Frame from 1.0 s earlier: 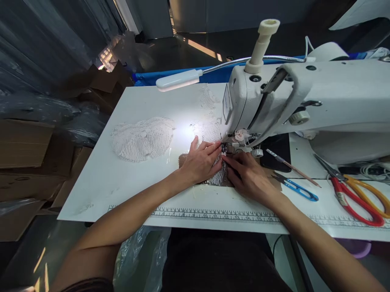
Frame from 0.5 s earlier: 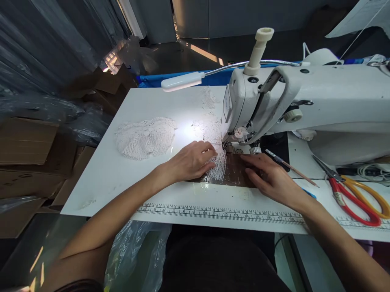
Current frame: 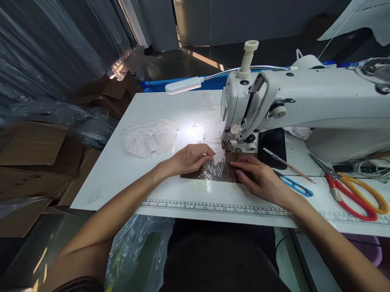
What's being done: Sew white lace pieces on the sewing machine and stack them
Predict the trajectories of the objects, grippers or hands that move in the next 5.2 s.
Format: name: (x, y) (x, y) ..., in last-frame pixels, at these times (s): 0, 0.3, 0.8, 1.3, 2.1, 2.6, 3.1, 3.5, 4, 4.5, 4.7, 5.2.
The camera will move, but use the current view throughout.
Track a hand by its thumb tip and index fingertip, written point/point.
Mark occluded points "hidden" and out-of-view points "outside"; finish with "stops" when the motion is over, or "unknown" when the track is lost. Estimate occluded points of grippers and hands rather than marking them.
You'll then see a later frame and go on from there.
left hand: (213, 159)/(214, 160) (212, 156)/(224, 153) (215, 162)/(222, 164) (217, 166)/(221, 167) (219, 169)/(217, 172) (218, 167)/(221, 167) (219, 156)/(219, 156) (220, 164)/(222, 166) (219, 168)/(219, 168) stops
right hand: (237, 171)/(227, 163) (221, 182)/(211, 171) (223, 182)/(214, 176) (238, 161)/(226, 158) (231, 163)/(222, 157) (230, 161)/(223, 154) (237, 160)/(228, 154) (232, 175)/(218, 170) (234, 171)/(220, 169) (233, 163)/(223, 155) (233, 163)/(223, 155) (233, 167)/(222, 162)

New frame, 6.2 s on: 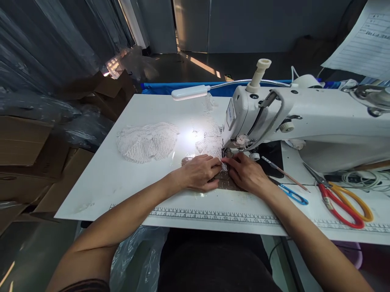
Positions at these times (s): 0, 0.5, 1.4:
white lace piece: (211, 147) (211, 143) (208, 138)
left hand: (219, 180)/(220, 172) (219, 176)/(222, 167) (221, 174)/(224, 158)
right hand: (230, 169)/(222, 161) (231, 171)/(222, 162) (239, 154)/(235, 160)

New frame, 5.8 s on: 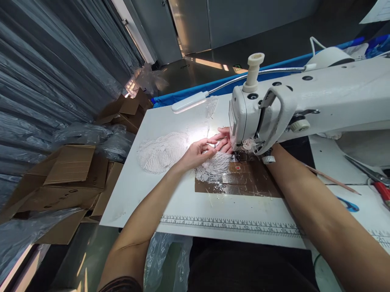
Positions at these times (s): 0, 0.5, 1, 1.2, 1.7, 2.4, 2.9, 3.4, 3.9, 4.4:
white lace piece: (213, 167) (214, 166) (220, 149) (216, 143) stops
white lace piece: hidden hidden hidden hidden (156, 156) (198, 171) (235, 223) (241, 182) (246, 186) (223, 188)
left hand: (217, 152)/(219, 146) (210, 147)/(208, 152) (212, 148)/(218, 143) (221, 158)/(227, 155) (182, 154)/(177, 151) (197, 164)/(193, 173) (239, 207)/(228, 173) (215, 166)/(219, 161) (233, 189)/(230, 174) (222, 179)/(219, 162)

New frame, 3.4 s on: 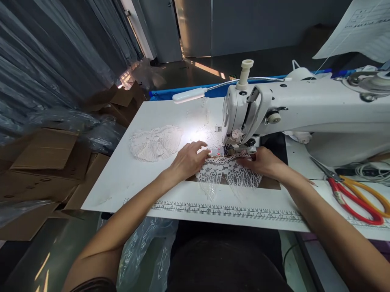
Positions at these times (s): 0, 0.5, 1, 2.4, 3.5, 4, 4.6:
white lace piece: (210, 138) (210, 138) (210, 138) (212, 141) (215, 149) stops
white lace piece: (227, 173) (232, 175) (211, 177) stops
blue thread snips: (294, 186) (294, 186) (294, 186) (294, 186) (294, 186) (273, 178) (254, 170)
left hand: (205, 157)/(210, 153) (220, 176)/(218, 165) (211, 169)/(209, 155) (212, 149)/(211, 151) (219, 157)/(221, 150) (218, 157)/(221, 148) (221, 158)/(222, 146)
right hand: (239, 161)/(244, 164) (233, 163)/(235, 163) (229, 169)/(222, 162) (254, 173)/(242, 169) (220, 157)/(220, 158) (272, 171)/(268, 165) (252, 173)/(255, 177)

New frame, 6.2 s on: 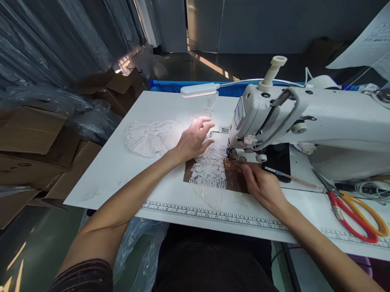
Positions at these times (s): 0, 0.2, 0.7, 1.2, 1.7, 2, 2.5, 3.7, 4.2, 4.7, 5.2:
white lace piece: (214, 150) (216, 147) (215, 135) stops
white lace piece: (208, 182) (208, 182) (208, 182) (212, 180) (214, 174) (213, 173) stops
blue thread snips: (244, 166) (264, 166) (308, 167) (311, 172) stops
left hand: (214, 143)/(213, 134) (215, 138)/(207, 139) (214, 145)/(215, 144) (210, 196)/(217, 191) (214, 189)/(214, 190) (211, 186)/(213, 186) (206, 184)/(207, 187) (215, 192)/(217, 190) stops
right hand: (243, 168)/(243, 177) (289, 181)/(290, 182) (294, 184)/(297, 167) (232, 183)/(220, 174) (235, 168)/(225, 164) (227, 172)/(220, 163) (226, 173)/(218, 163) (231, 177)/(220, 170) (231, 177)/(220, 170) (231, 176)/(219, 170) (232, 184)/(219, 180)

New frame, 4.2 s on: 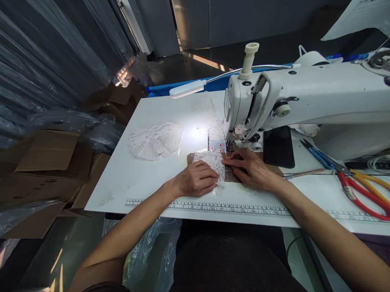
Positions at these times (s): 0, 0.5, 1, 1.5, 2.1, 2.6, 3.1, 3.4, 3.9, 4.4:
white lace piece: (211, 166) (212, 166) (213, 166) (213, 166) (215, 170) (219, 166) stops
left hand: (218, 185)/(218, 185) (217, 184)/(219, 184) (219, 184)/(219, 184) (220, 188)/(218, 180) (220, 168)/(222, 159) (226, 159)/(227, 151) (224, 159)/(227, 151) (224, 159)/(228, 151) (224, 159)/(228, 152) (226, 161)/(228, 160)
right hand: (233, 168)/(221, 163) (233, 167)/(220, 163) (234, 175)/(221, 173) (234, 175)/(221, 173) (235, 175)/(221, 174) (237, 170)/(225, 166) stops

